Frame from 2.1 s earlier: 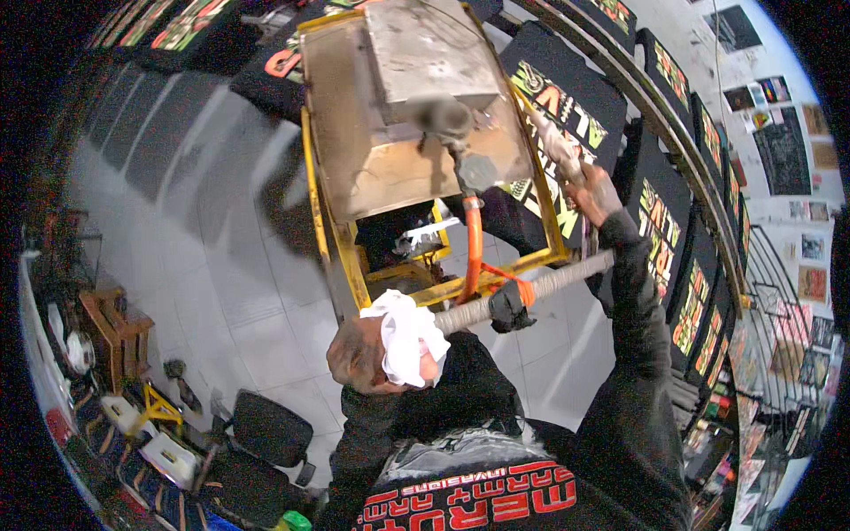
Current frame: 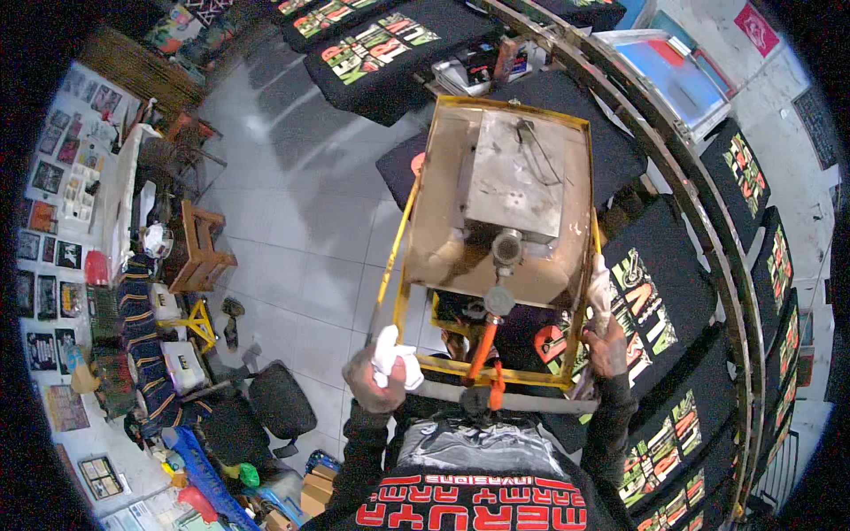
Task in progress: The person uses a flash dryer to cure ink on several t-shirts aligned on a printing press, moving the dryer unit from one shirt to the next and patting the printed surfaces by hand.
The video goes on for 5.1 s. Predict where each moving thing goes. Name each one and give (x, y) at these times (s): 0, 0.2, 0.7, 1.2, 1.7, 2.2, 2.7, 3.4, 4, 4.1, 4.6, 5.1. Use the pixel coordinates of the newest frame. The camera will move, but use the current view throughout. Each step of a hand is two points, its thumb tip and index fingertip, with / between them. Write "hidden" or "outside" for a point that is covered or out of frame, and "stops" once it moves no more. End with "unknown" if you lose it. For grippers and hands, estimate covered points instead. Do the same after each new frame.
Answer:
crumpled white cloth: (396, 360) (408, 373) (444, 280) (457, 243) (455, 227) (401, 329) (440, 438) (417, 385) (402, 391) stops
left hand: (393, 360)/(387, 339) (411, 375)/(402, 355) (427, 264)/(443, 254) (457, 248)/(433, 233) (464, 229)/(433, 210) (395, 338)/(384, 317) (445, 442)/(442, 418) (421, 386)/(419, 373) (417, 379)/(416, 379) stops
right hand: (588, 333)/(594, 316) (593, 341)/(597, 321) (584, 333)/(590, 316) (582, 338)/(586, 315) (579, 334)/(584, 311) (584, 337)/(587, 311) (590, 335)/(593, 311) (591, 342)/(594, 321) (588, 353)/(592, 335) stops

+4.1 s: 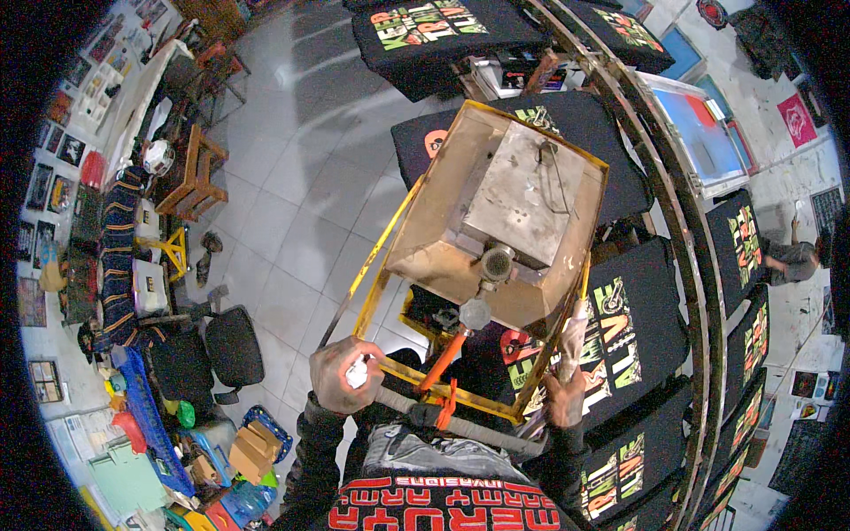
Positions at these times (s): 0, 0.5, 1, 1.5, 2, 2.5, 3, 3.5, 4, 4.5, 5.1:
yellow-framed metal flash dryer: (490, 259) (488, 261) (489, 259) (490, 260) (477, 256) (461, 256) (349, 256) (347, 224) (345, 154) (350, 78) (374, 42)
crumpled white cloth: (357, 372) (359, 371) (359, 370) (367, 366) (379, 388) (374, 386) (273, 399) (264, 375) (256, 296) (247, 157) (276, 89)
left hand: (376, 360)/(376, 356) (379, 357)/(377, 355) (380, 356)/(377, 354) (385, 356)/(381, 350) (396, 396)/(385, 376) (379, 393)/(373, 372) (287, 402)/(280, 390) (277, 371)/(275, 356) (263, 296)/(262, 277) (254, 152)/(257, 147) (283, 84)/(286, 82)
right hand: (547, 373)/(556, 356) (545, 370)/(555, 358) (547, 369)/(554, 360) (554, 370)/(560, 364) (567, 365)/(586, 356) (571, 362)/(592, 345) (478, 340)/(494, 320) (468, 293)/(486, 273) (458, 214)/(477, 195) (443, 142)/(460, 134) (460, 107)/(476, 101)

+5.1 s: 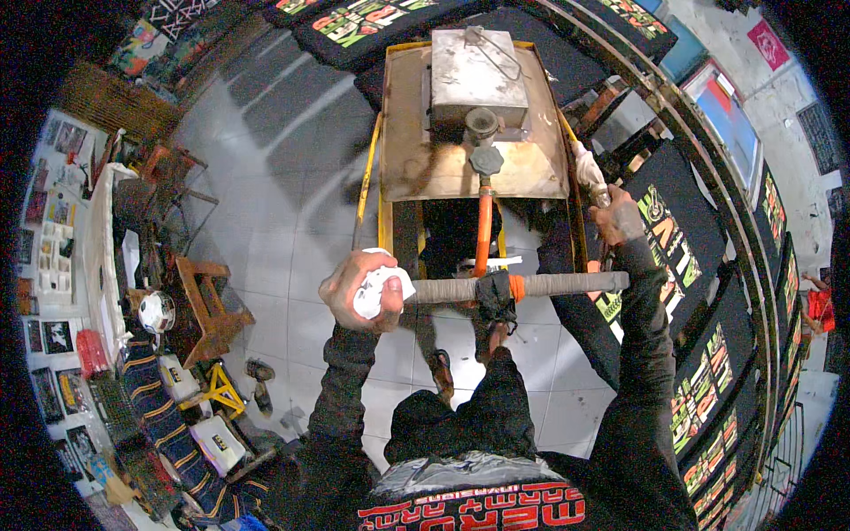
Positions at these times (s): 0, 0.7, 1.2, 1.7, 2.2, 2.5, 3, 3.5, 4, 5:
yellow-framed metal flash dryer: (478, 139) (487, 128) (423, 133) (407, 132) (409, 133) (409, 133) (413, 135) (417, 134) (457, 137) (486, 131)
crumpled white cloth: (381, 287) (325, 270) (292, 253) (287, 259) (288, 256) (287, 260) (290, 260) (287, 255) (340, 276) (396, 290)
left hand: (394, 277)/(387, 262) (311, 262)/(320, 251) (306, 246)/(306, 242) (303, 238)/(302, 236) (297, 236)/(297, 233) (305, 236)/(306, 233) (303, 248)/(305, 244) (295, 254)/(298, 249) (340, 257)/(341, 256) (413, 281)/(403, 268)
right hand: (591, 207)/(603, 192) (569, 185)/(570, 190) (622, 350)/(651, 336) unknown

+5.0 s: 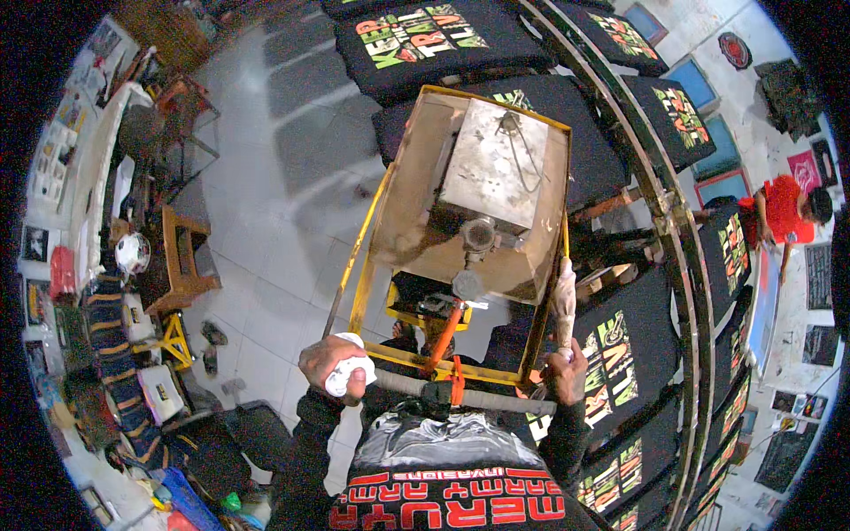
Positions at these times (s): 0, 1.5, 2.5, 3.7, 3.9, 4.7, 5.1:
yellow-framed metal flash dryer: (471, 234) (474, 232) (470, 231) (406, 234) (377, 238) (325, 180) (350, 103)
crumpled white cloth: (349, 370) (366, 375) (335, 352) (282, 351) (259, 368) (236, 340) (239, 221)
left hand: (365, 368)/(359, 352) (383, 369)/(377, 355) (349, 351)/(345, 333) (295, 350)/(288, 336) (270, 362)/(267, 352) (246, 338)/(240, 318) (247, 215)/(248, 208)
right hand: (551, 355)/(555, 339) (559, 343)/(564, 327) (543, 348)/(553, 332) (484, 369)/(510, 349) (462, 356)/(481, 336) (431, 255)/(445, 234) (446, 192)/(466, 182)

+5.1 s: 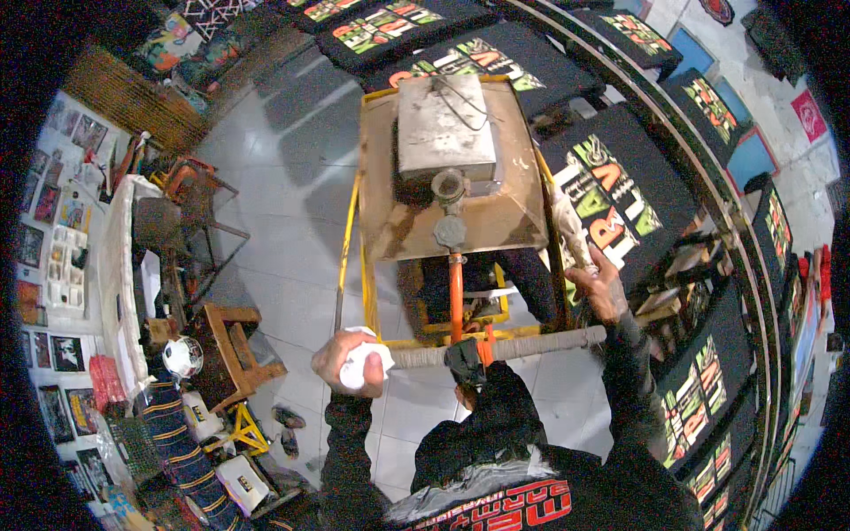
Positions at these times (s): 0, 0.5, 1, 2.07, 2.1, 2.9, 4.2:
yellow-framed metal flash dryer: (452, 192) (458, 135) (462, 120) (466, 126) (465, 127) (466, 140) (466, 131)
crumpled white cloth: (363, 361) (331, 244) (341, 226) (341, 231) (341, 233) (395, 109) (444, 93)
left hand: (374, 354)/(365, 341) (340, 237)/(341, 235) (351, 218)/(351, 215) (353, 225)/(353, 221) (352, 228)/(352, 224) (405, 92)/(397, 107) (434, 108)/(442, 84)
right hand: (570, 271)/(580, 251) (554, 245)/(561, 227) (555, 229)/(564, 210) (563, 233)/(574, 215) (563, 232)/(574, 214) (557, 229)/(571, 216) (553, 231)/(564, 213)

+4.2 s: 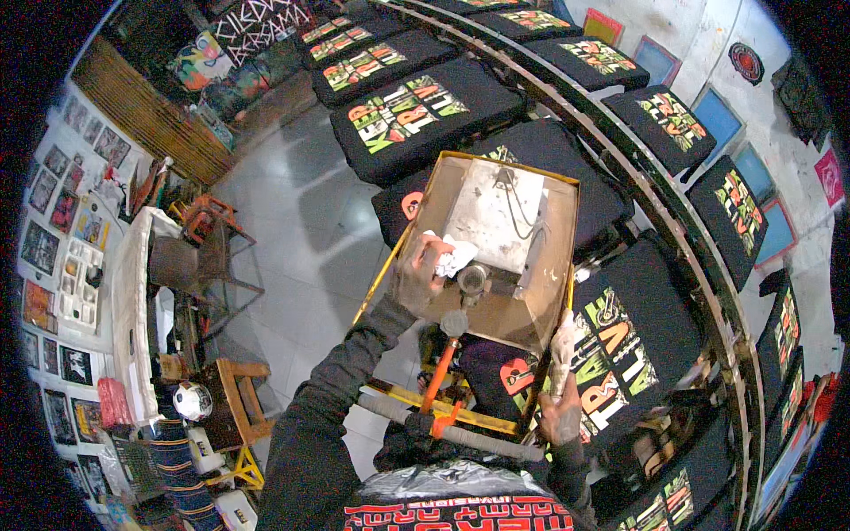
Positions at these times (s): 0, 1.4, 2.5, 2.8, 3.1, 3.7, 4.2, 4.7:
crumpled white cloth: (453, 255) (373, 383) stops
left hand: (442, 269)/(451, 248) (384, 379)/(366, 373) stops

